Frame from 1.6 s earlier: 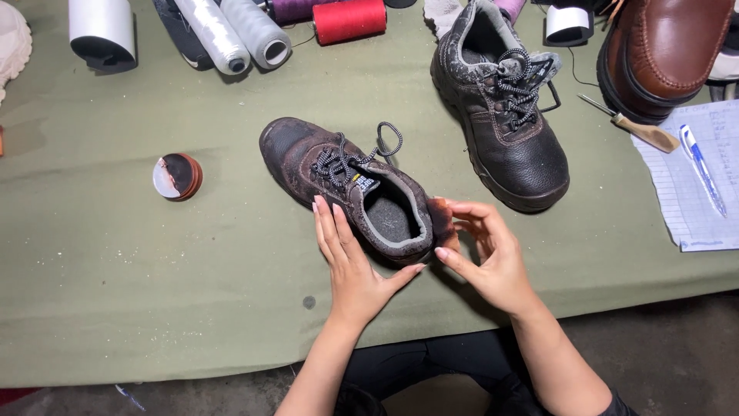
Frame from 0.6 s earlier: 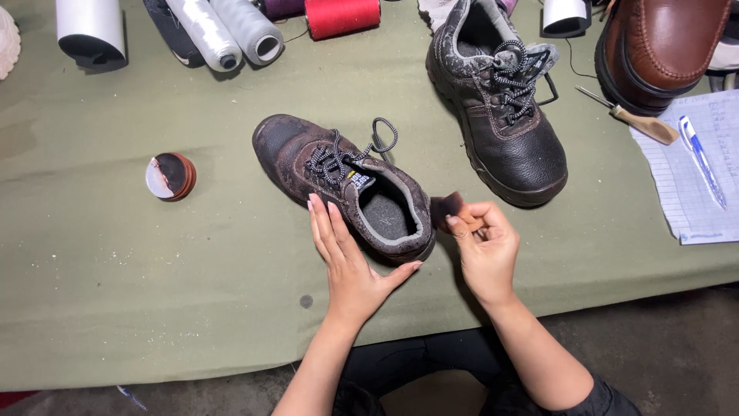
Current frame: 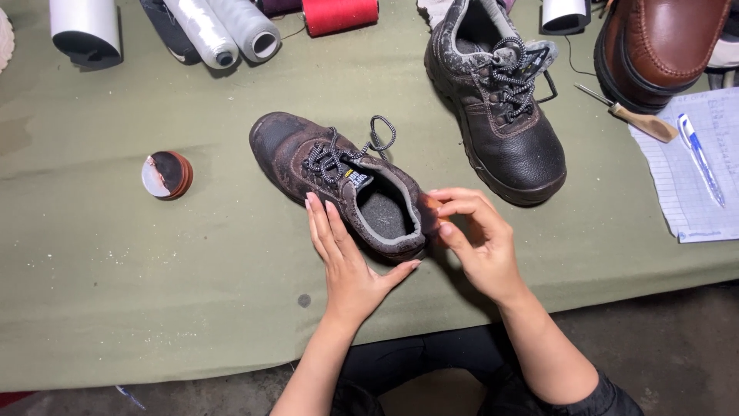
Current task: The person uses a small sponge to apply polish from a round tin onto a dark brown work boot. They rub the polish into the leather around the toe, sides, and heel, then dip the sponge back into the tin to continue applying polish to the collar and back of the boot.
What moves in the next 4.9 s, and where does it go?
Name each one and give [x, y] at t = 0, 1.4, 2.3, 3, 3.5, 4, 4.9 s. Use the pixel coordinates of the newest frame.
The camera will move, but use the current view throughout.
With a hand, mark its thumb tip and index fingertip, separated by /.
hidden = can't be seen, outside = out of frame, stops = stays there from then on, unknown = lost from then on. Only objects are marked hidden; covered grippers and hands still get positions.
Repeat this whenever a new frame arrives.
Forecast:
small polish-stained orange sponge: [433, 215] [442, 220] [438, 229] [436, 212] [435, 217] [431, 217] [437, 201]
right hand: [440, 221]/[437, 212] [432, 228]/[436, 207] [432, 234]/[437, 226] [446, 210]/[441, 204] [430, 228]/[433, 205] [430, 226]/[434, 213] [424, 207]/[419, 196]

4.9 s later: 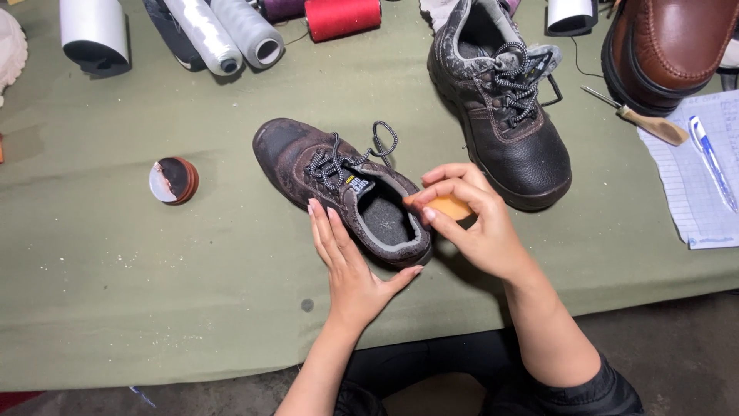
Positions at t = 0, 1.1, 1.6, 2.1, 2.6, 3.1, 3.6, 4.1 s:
dark brown work boot: [342, 190] [342, 190] [346, 194] [346, 197] [332, 210] [379, 204] [393, 203] [395, 200]
small polish-stained orange sponge: [439, 207] [420, 254] [470, 204] [452, 241] [425, 280] [441, 247] [443, 245] [445, 241]
left hand: [421, 267]/[328, 206] [408, 260]/[329, 208] [420, 267]/[335, 205] [438, 269]/[339, 233] [391, 278]/[303, 246] [394, 284]/[348, 237] [419, 301]/[345, 219] [417, 295]/[352, 218]
right hand: [426, 213]/[421, 203] [402, 261]/[406, 258] [474, 204]/[479, 207] [460, 230]/[454, 226] [436, 267]/[427, 270] [449, 244]/[451, 243] [436, 254]/[441, 247] [434, 260]/[440, 257]

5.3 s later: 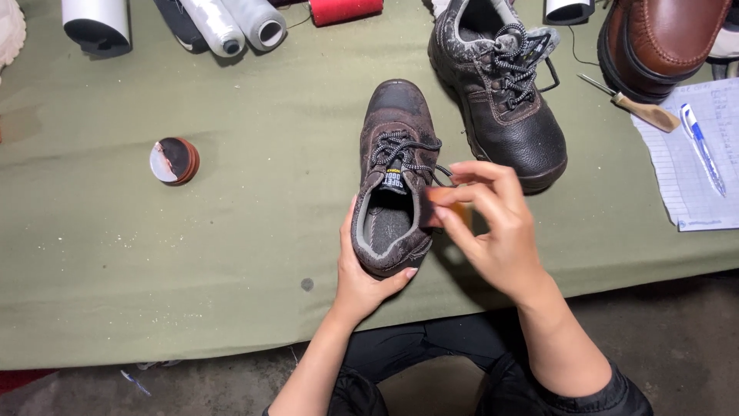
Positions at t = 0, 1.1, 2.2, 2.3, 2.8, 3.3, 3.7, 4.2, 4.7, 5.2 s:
small polish-stained orange sponge: [441, 208] [445, 203] [437, 211] [436, 221] [421, 249] [427, 250] [424, 253] [420, 224] [412, 228] [425, 225]
right hand: [443, 206]/[444, 202] [452, 217]/[444, 197] [440, 232]/[425, 217] [436, 242]/[422, 225] [417, 278]/[408, 255] [425, 276]/[412, 256] [423, 279]/[412, 260] [429, 248]/[413, 228] [419, 257]/[401, 235] [439, 251]/[425, 227]

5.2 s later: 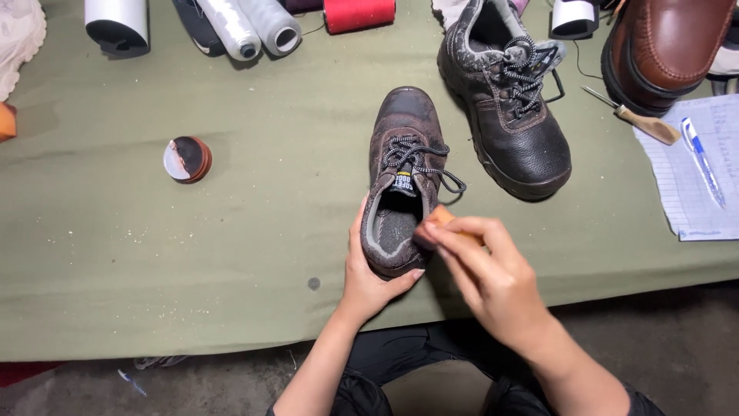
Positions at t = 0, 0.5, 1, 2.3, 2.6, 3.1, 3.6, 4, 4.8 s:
dark brown work boot: [403, 183] [403, 185] [365, 180] [394, 190] [404, 199] [404, 199] [404, 199] [404, 199] [394, 188]
small polish-stained orange sponge: [433, 226] [512, 217] [485, 226] [474, 168] [505, 188] [500, 193] stops
left hand: [420, 270]/[363, 202] [418, 270]/[360, 197] [344, 228]/[330, 206] [403, 269]/[344, 202] [396, 267]/[314, 186] [430, 161]/[436, 152] [472, 170]/[487, 138] [318, 79]/[300, 51] [399, 236]/[352, 209]
right hand: [446, 252]/[433, 227] [518, 227]/[519, 200] [502, 235]/[494, 203] [498, 156]/[475, 145] [525, 181]/[512, 169] [525, 184]/[507, 173] [528, 183]/[512, 174] [528, 187]/[508, 181] [529, 187]/[504, 174]

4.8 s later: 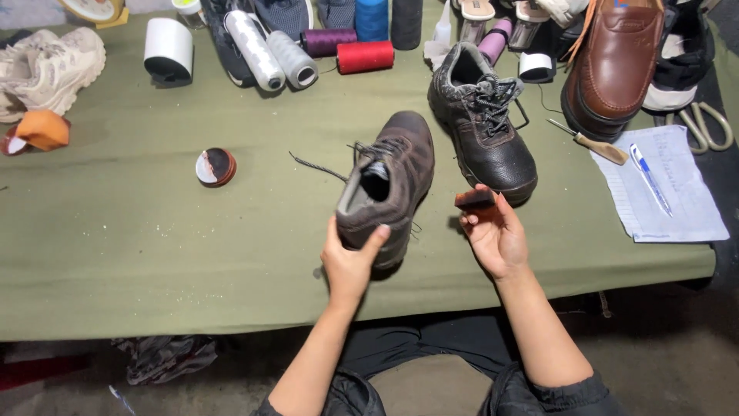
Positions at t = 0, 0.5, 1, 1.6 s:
small polish-stained orange sponge: [476, 202] [446, 182] [400, 182] [414, 172]
left hand: [391, 228]/[351, 208] [360, 234]/[342, 219] [347, 232]/[335, 217] [339, 230]/[337, 215]
right hand: [500, 194]/[479, 183] [467, 181]/[447, 172] [395, 200]/[383, 189] [419, 176]/[407, 174]

